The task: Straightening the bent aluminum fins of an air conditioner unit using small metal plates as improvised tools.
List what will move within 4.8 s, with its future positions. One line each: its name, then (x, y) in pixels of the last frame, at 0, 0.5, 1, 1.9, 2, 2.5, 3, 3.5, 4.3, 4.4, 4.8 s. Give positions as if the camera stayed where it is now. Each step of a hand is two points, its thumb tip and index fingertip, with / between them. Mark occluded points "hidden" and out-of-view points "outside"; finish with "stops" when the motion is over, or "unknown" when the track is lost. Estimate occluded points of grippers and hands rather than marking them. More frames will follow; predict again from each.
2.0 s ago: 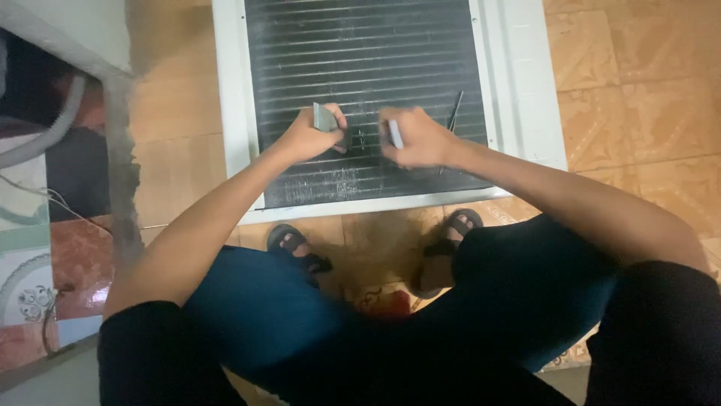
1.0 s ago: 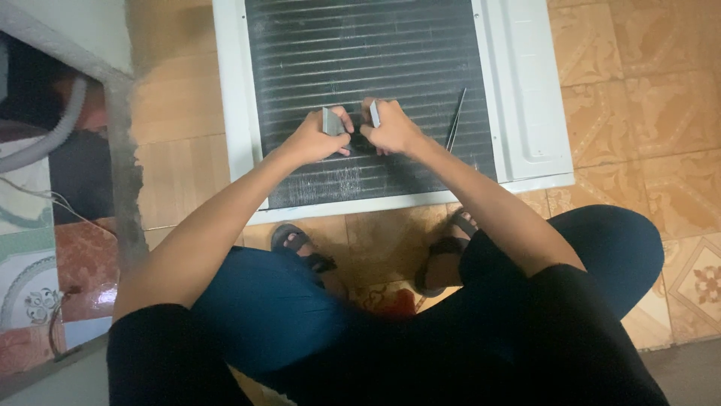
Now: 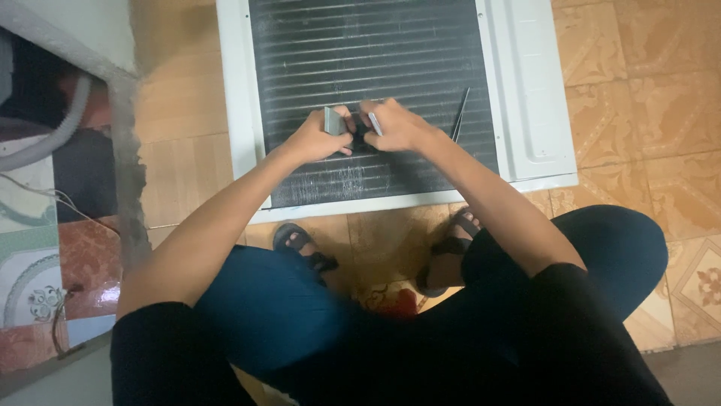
gray metal plate: (337, 124) (308, 105) (269, 80) (263, 44) (264, 43) (267, 48) (273, 46) (269, 42) (257, 39) stops
metal plate with a shiny white end: (373, 124) (383, 106) (383, 101) (387, 99) stops
left hand: (350, 137)/(355, 130) (315, 115)/(318, 93) (271, 87)/(270, 71) (268, 52)/(269, 43) (268, 53)/(271, 43) (266, 57)/(272, 47) (271, 56)/(282, 47) (267, 54)/(278, 44) (258, 48)/(267, 40) stops
right hand: (368, 132)/(371, 125) (379, 117)/(366, 99) (382, 115)/(376, 111) (380, 111)/(377, 112) (382, 112)/(377, 113) (386, 113)/(378, 112) stops

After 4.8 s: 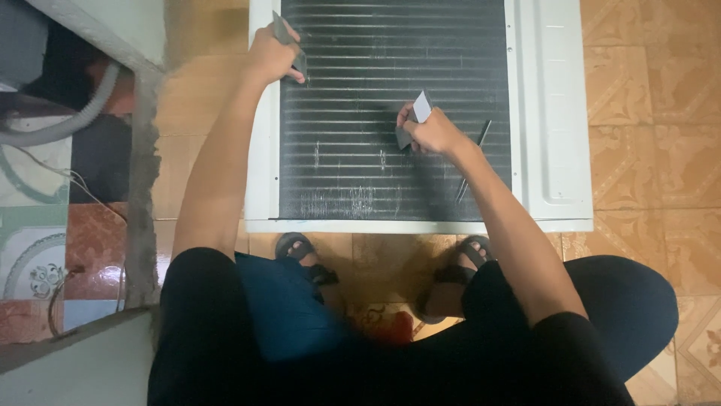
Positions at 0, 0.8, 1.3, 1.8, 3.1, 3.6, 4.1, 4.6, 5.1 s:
gray metal plate: (287, 41) (292, 46) (291, 48) (291, 48) (347, 79) (341, 119) (338, 128) (337, 133) (317, 125)
metal plate with a shiny white end: (416, 116) (416, 116) (415, 116) (416, 117) (392, 118) (387, 129) (380, 140) (374, 156) (356, 161)
left hand: (291, 49)/(298, 41) (292, 58)/(301, 49) (291, 57)/(300, 51) (292, 57)/(301, 51) (347, 91)/(355, 85) (349, 124)/(353, 113) (345, 132)/(349, 124) (345, 144)/(349, 137) (318, 128)/(324, 121)
right hand: (411, 128)/(401, 127) (409, 127)/(400, 126) (410, 127)/(400, 125) (409, 128)/(399, 128) (387, 129)/(376, 105) (380, 137)/(369, 118) (373, 146)/(367, 139) (368, 174)/(375, 188) (350, 169)/(336, 145)

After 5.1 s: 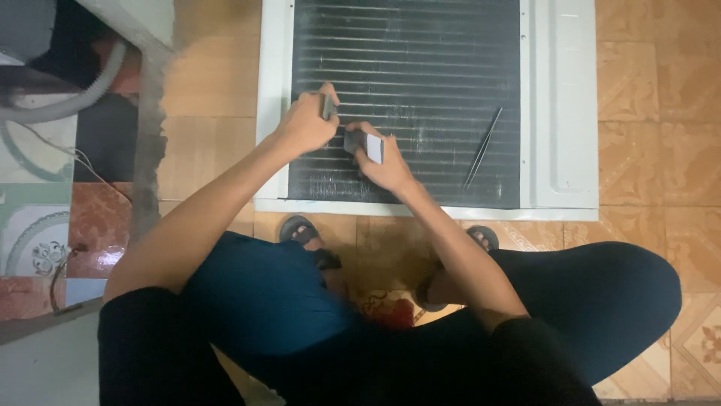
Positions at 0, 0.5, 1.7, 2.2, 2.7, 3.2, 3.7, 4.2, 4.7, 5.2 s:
gray metal plate: (328, 108) (315, 108) (311, 105) (313, 106) (331, 122) stops
metal plate with a shiny white end: (366, 147) (357, 128) (350, 118) (375, 122) (387, 139) (386, 144) (381, 148) (379, 148) (380, 148) (372, 148)
left hand: (329, 112)/(335, 105) (320, 115)/(324, 111) (319, 116)/(326, 109) (321, 116)/(324, 109) (339, 134)/(347, 124) (341, 138)/(351, 126) stops
right hand: (360, 154)/(347, 129) (348, 131)/(338, 118) (344, 123)/(336, 114) (365, 131)/(355, 111) (376, 143)/(365, 131) (373, 145)/(366, 137) (369, 148)/(362, 142) (369, 149)/(361, 142) (370, 149)/(362, 143) (365, 153)/(360, 144)

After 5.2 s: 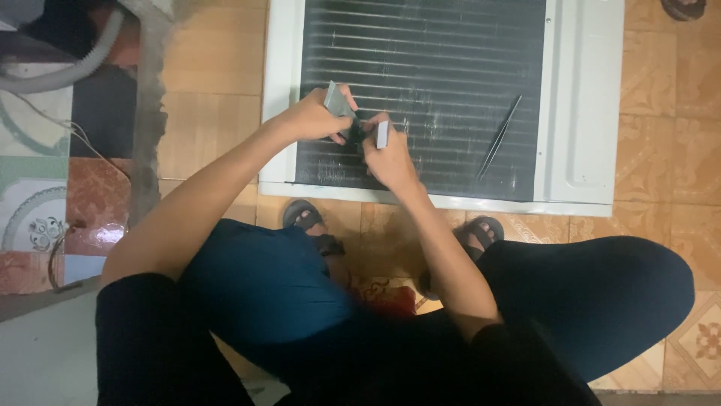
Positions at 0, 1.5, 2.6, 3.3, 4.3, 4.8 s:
gray metal plate: (340, 107) (333, 96) (351, 106) (350, 95) (360, 59) (365, 48)
metal plate with a shiny white end: (377, 135) (373, 94) (399, 106) (409, 93) (407, 52) (412, 51)
left hand: (351, 122)/(358, 109) (343, 110)/(346, 103) (360, 115)/(367, 106) (361, 106)/(365, 99) (365, 69)/(369, 62) (367, 62)/(371, 53)
right hand: (370, 141)/(365, 131) (368, 105)/(359, 106) (391, 117)/(385, 117) (405, 96)/(402, 85) (399, 62)/(390, 58) (405, 64)/(393, 57)

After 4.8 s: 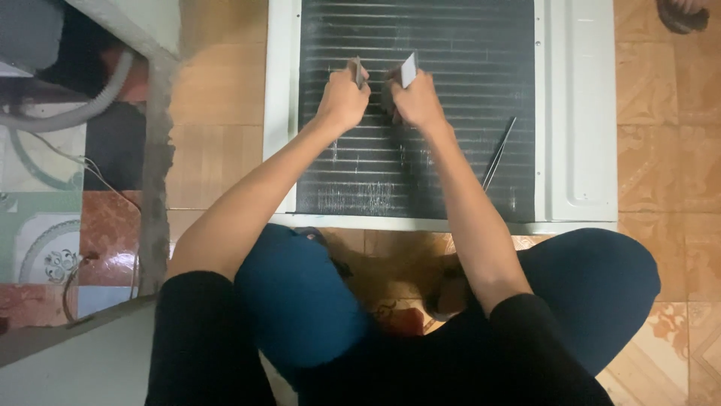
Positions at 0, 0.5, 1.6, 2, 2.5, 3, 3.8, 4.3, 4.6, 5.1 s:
gray metal plate: (359, 74) (358, 60) (365, 75) (364, 99) (367, 118) (360, 128) (353, 184) (357, 189) stops
metal plate with a shiny white end: (403, 76) (447, 76) (432, 76) (435, 99) (433, 113) (425, 136) (418, 186) (411, 192) stops
left hand: (362, 87)/(365, 79) (359, 74)/(361, 71) (365, 82)/(362, 96) (365, 106)/(367, 110) (367, 129)/(368, 143) (369, 130)/(375, 128) (368, 187)/(369, 178) (375, 191)/(365, 183) stops
right hand: (397, 88)/(386, 82) (437, 85)/(431, 81) (435, 104)/(423, 104) (430, 119)/(432, 108) (427, 131)/(427, 122) (424, 148)/(424, 148) (408, 201)/(401, 204) (393, 205)/(388, 211) stops

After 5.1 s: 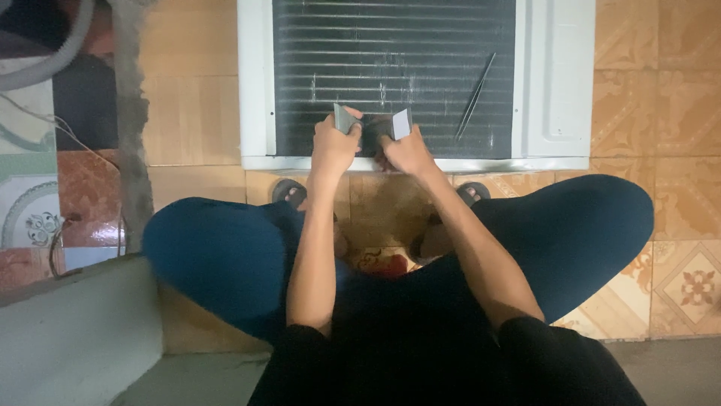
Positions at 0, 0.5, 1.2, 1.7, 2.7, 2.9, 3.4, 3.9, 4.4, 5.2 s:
gray metal plate: (345, 121) (344, 121) (349, 118) (347, 118) (348, 118) (348, 117) (348, 116) (351, 117) (348, 115) (375, 122)
metal plate with a shiny white end: (397, 126) (388, 130) (388, 135) (400, 132) (403, 134) (401, 135) (390, 142) (392, 133) (402, 134) (439, 116)
left hand: (357, 127)/(353, 116) (356, 126)/(353, 116) (357, 121)/(353, 115) (358, 123)/(358, 116) (356, 124)/(358, 116) (358, 123)/(359, 115) (359, 121)/(356, 115) (360, 121)/(354, 115) (356, 119)/(354, 112) (386, 124)/(385, 119)
right hand: (378, 138)/(372, 149) (374, 136)/(367, 147) (380, 133)/(375, 130) (388, 125)/(387, 120) (389, 135)/(382, 129) (387, 137)/(382, 130) (381, 136)/(382, 128) (383, 134)/(383, 124) (390, 118)/(393, 113) (417, 126)/(419, 120)

